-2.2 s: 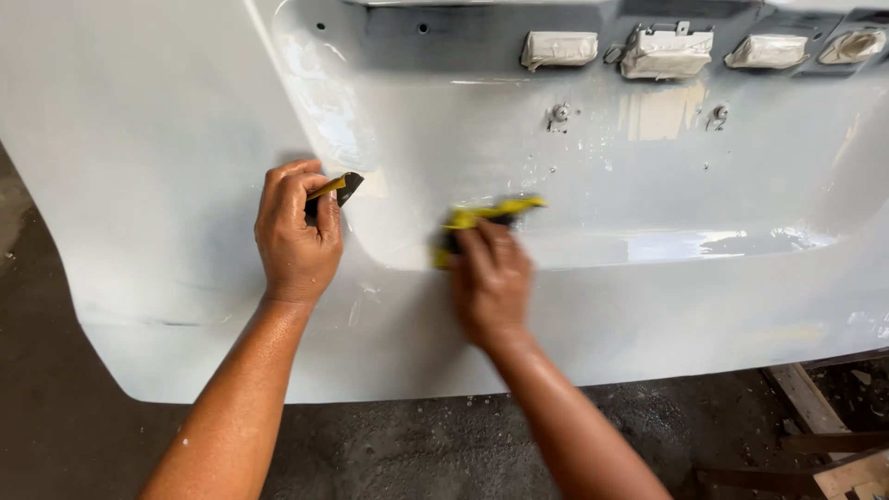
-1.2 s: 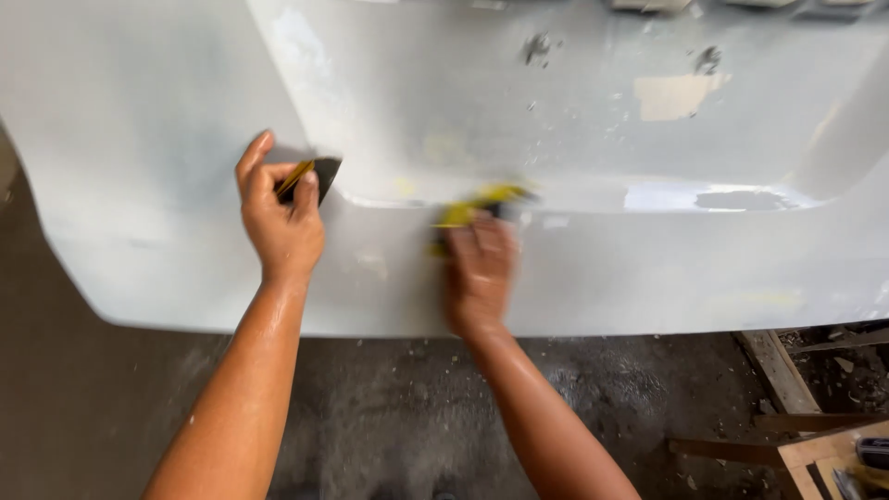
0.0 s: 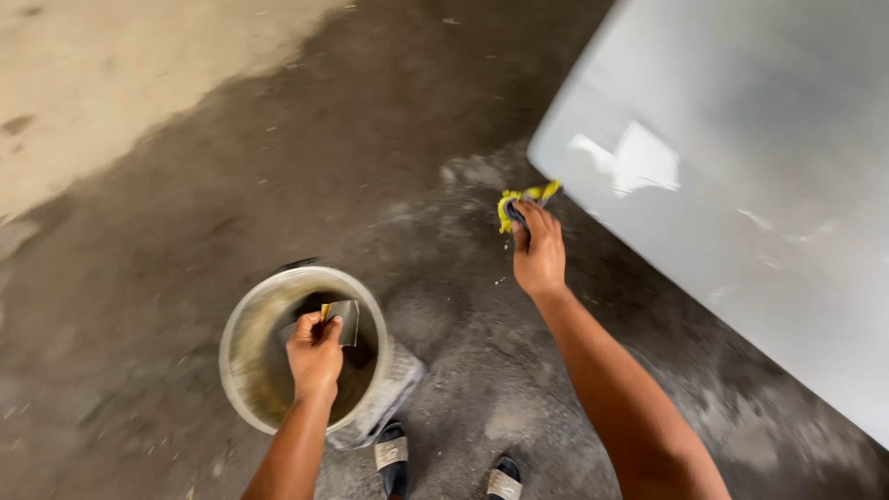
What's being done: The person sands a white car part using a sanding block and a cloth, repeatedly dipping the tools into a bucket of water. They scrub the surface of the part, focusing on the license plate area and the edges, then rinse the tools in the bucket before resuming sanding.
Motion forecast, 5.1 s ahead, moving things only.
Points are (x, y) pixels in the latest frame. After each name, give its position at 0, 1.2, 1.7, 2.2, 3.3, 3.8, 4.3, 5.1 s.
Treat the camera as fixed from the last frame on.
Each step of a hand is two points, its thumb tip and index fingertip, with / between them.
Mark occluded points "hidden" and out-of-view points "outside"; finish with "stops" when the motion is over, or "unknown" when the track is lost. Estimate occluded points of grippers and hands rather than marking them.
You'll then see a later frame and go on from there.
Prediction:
yellow and dark grey cloth: (520, 206) hidden (339, 296) hidden hidden hidden hidden hidden
folded yellow-backed sandpaper: (339, 322) hidden hidden (332, 289) (347, 288) (330, 266) (330, 284) (327, 290)
left hand: (338, 316)/(333, 319) (328, 325)/(330, 328) (308, 304)/(313, 305) (323, 299)/(333, 301) (312, 277)/(309, 282) (321, 282)/(315, 281) (317, 289)/(314, 292) (307, 298)/(313, 296)
right hand: (516, 228)/(515, 205) (366, 335)/(372, 329) (343, 291)/(351, 280) (323, 291)/(334, 292) (344, 288)/(351, 285) (325, 268)/(327, 268) (328, 288)/(338, 281) (331, 280)/(332, 282)

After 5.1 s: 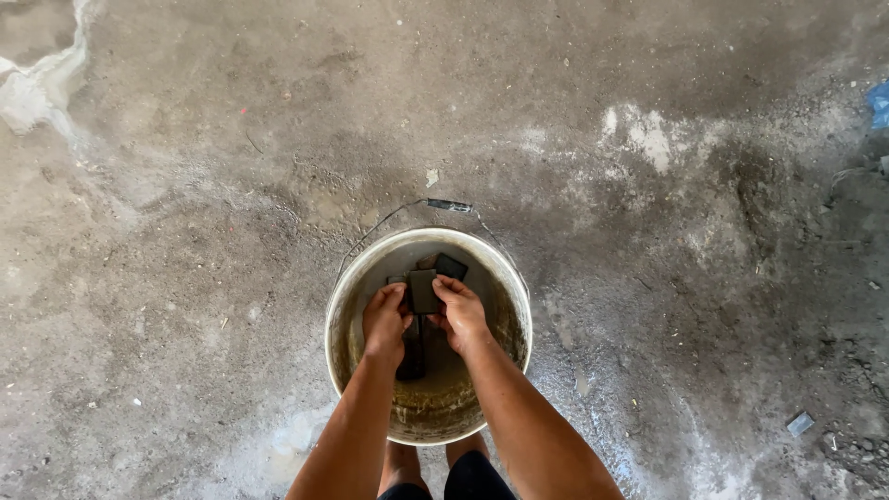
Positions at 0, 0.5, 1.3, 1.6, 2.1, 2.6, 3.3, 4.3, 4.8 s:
folded yellow-backed sandpaper: (424, 290) (432, 290) (428, 294) (436, 288) (429, 289) (419, 286) (423, 287) (396, 280) (390, 281)
left hand: (397, 290)/(404, 288) (423, 295)/(412, 285) (419, 296)/(412, 287) (420, 296)/(406, 283) (414, 292)/(399, 282) (418, 298)/(405, 283) (413, 286)/(411, 285) (390, 287)/(386, 286) (393, 286)/(384, 286)
right hand: (435, 282)/(433, 278) (441, 280)/(437, 278) (434, 283)/(432, 279) (429, 285)/(426, 284) (444, 276)/(432, 279) (427, 294)/(432, 279) (425, 293)/(431, 280) (433, 316)/(423, 289) (422, 341)/(410, 324)

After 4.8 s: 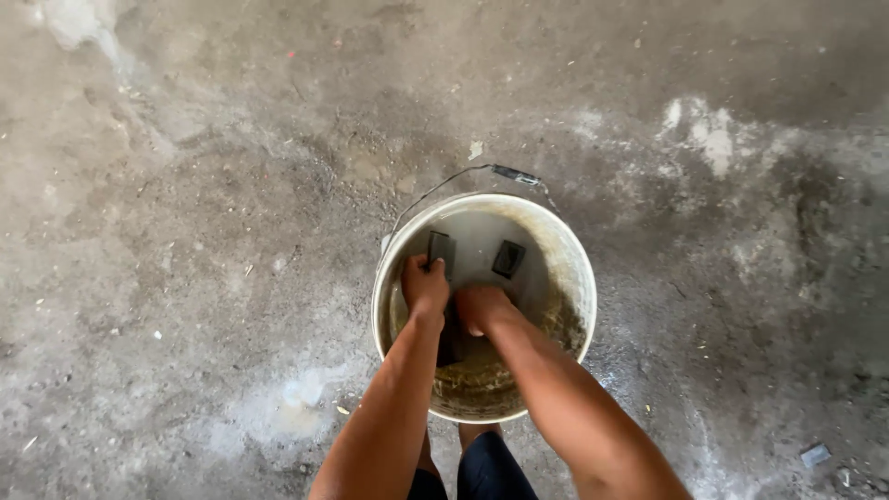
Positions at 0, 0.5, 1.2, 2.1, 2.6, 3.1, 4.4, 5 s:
yellow and dark grey cloth: hidden (504, 322) (504, 379) (481, 381) (504, 368) (451, 334) (634, 436) hidden
folded yellow-backed sandpaper: (439, 251) (444, 282) (453, 341) (464, 346) (420, 325) hidden hidden outside
left hand: (442, 257)/(431, 256) (474, 321)/(480, 313) (441, 349)/(444, 340) (456, 356)/(449, 350) (420, 324)/(413, 326) (427, 335)/(425, 326) (606, 438)/(613, 419) outside
right hand: (469, 317)/(457, 298) (509, 337)/(518, 306) (504, 359)/(510, 336) (485, 354)/(489, 337) (484, 382)/(517, 351) (475, 357)/(488, 326) (683, 428)/(656, 418) unknown

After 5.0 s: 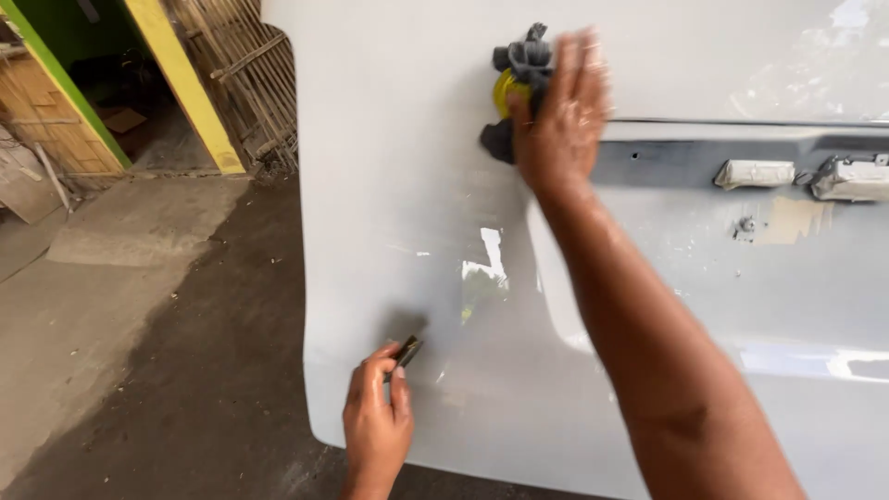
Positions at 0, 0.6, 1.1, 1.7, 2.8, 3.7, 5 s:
yellow and dark grey cloth: (515, 94) outside (667, 135) (702, 132) (713, 138) (718, 138) (677, 132)
folded yellow-backed sandpaper: (406, 353) (409, 217) (510, 58) (583, 38) (674, 52) (667, 54) (786, 48)
left hand: (399, 371)/(392, 367) (401, 241)/(402, 216) (515, 84)/(521, 63) (580, 69)/(598, 40) (667, 94)/(690, 47) (664, 81)/(684, 48) (801, 66)/(807, 40)
right hand: (508, 104)/(540, 54) (654, 14)/outside (667, 156)/(675, 119) (702, 158)/(709, 120) (711, 165)/(719, 125) (717, 166)/(725, 125) (691, 178)/(703, 143)

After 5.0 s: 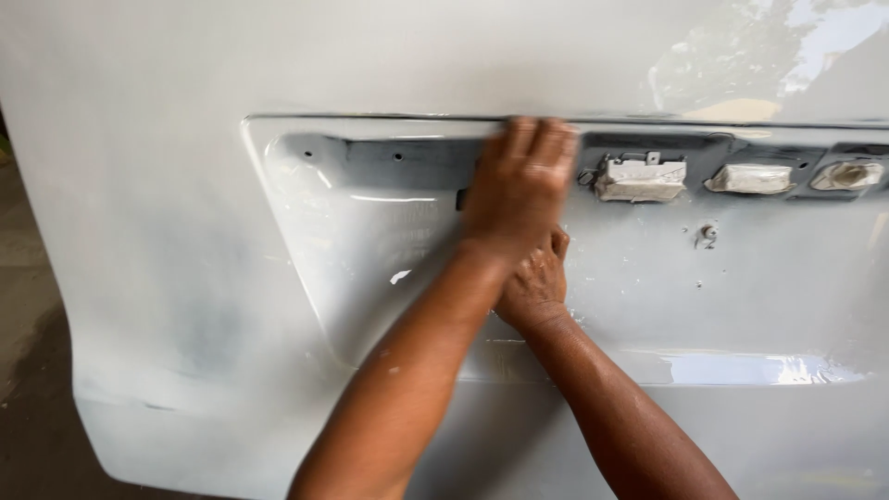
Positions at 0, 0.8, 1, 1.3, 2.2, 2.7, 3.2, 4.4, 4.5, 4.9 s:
yellow and dark grey cloth: (465, 201) (474, 220) (476, 216) (466, 218) (464, 221) (467, 217) (466, 209) stops
folded yellow-backed sandpaper: (535, 131) (406, 125) (269, 118) (355, 125) (264, 149) (256, 157) (345, 260) (323, 243) (355, 309) (383, 301)
left hand: (551, 150)/(554, 124) (413, 149)/(433, 118) (321, 137)/(322, 114) (352, 161)/(368, 132) (263, 155)/(259, 136) (260, 175)/(258, 152) (329, 275)/(348, 253) (343, 346)/(343, 265) (353, 388)/(366, 312) (378, 382)/(395, 300)
right hand: (480, 252)/(493, 214) (479, 245)/(484, 203) (478, 244)/(483, 201) (467, 244)/(470, 203) (468, 243)/(471, 202) (469, 239)/(471, 200) (468, 233)/(471, 192) (471, 229)/(474, 189) stops

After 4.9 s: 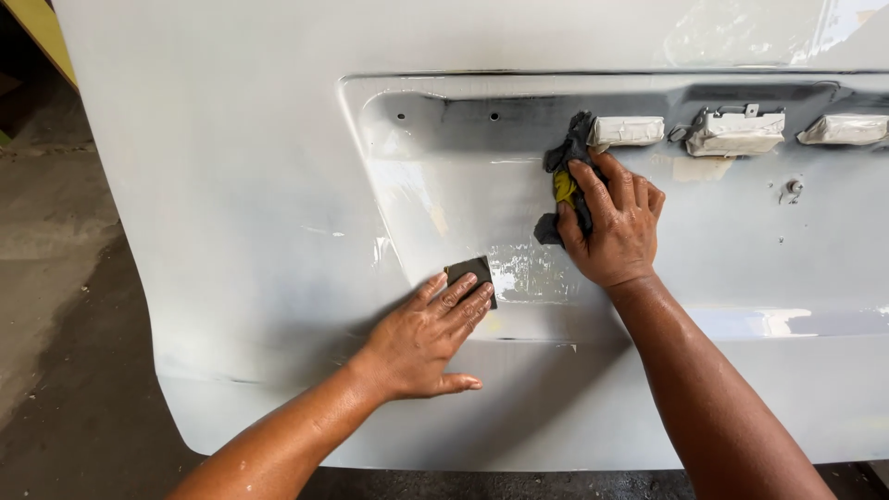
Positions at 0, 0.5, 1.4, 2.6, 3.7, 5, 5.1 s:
yellow and dark grey cloth: (565, 182) (572, 178) (575, 184) (779, 248) (788, 241) (721, 242) (724, 240)
folded yellow-backed sandpaper: (471, 282) (447, 270) (431, 222) (545, 213) (547, 198) (523, 206) (642, 231)
left hand: (475, 364)/(482, 281) (458, 350)/(454, 265) (474, 336)/(459, 250) (623, 262)/(563, 206) (644, 241)/(580, 191) (629, 272)/(582, 212) (668, 296)/(631, 228)
right hand: (566, 206)/(576, 164) (572, 205)/(580, 161) (575, 212)/(585, 166) (771, 263)/(809, 227) (773, 265)/(813, 224) (719, 263)/(750, 219) (718, 263)/(749, 220)

